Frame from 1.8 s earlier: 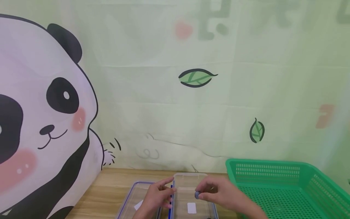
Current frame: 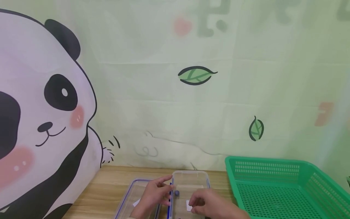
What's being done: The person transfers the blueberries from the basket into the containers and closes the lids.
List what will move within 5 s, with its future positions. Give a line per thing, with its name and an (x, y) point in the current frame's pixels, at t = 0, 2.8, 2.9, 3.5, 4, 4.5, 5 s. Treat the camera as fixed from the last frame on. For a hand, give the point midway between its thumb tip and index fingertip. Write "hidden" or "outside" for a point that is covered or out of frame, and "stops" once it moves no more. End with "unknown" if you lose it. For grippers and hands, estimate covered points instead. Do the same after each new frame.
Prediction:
clear plastic lid with blue rim: (137, 203) (134, 193) (135, 189) (152, 166) (182, 155) (190, 157) (192, 172)
left hand: (172, 176) (120, 176) (120, 172) (134, 157) (156, 152) (167, 156) (172, 165)
right hand: (188, 202) (153, 191) (154, 184) (175, 161) (196, 156) (206, 151) (206, 161)

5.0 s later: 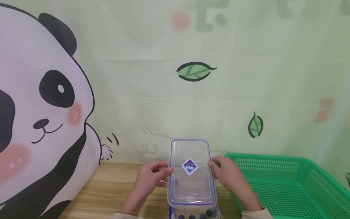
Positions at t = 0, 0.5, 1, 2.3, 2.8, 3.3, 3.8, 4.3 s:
clear plastic lid with blue rim: (191, 169) (191, 181) (191, 185) (181, 187) (179, 187) (178, 187) stops
clear plastic container with blue latches: (193, 195) (193, 195) (193, 195) (182, 196) (180, 195) (178, 194) (177, 194) (176, 192)
left hand: (171, 162) (173, 175) (173, 179) (164, 181) (162, 178) (161, 177) (160, 176) (158, 177)
right hand: (205, 158) (204, 169) (203, 174) (194, 178) (193, 177) (192, 177) stops

